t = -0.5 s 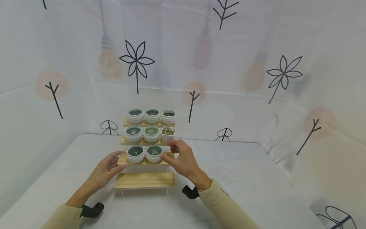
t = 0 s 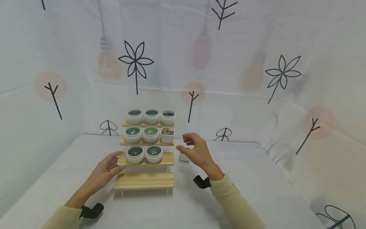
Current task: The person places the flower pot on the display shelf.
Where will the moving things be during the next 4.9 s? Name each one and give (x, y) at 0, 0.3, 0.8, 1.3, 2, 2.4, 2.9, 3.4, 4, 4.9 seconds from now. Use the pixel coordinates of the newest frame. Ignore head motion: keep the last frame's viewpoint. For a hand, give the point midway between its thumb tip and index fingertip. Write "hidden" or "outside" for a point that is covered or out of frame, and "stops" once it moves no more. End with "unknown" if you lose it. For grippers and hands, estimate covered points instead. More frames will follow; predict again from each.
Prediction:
small square white flower pot with pebbles: (184, 155) (184, 155) (184, 155) (184, 155) (186, 154) (185, 154) (186, 151) (184, 149) (181, 149) (171, 152)
right hand: (185, 142) (190, 141) (192, 146) (190, 150) (191, 152) (191, 153) (191, 150) (190, 148) (186, 149) (178, 152)

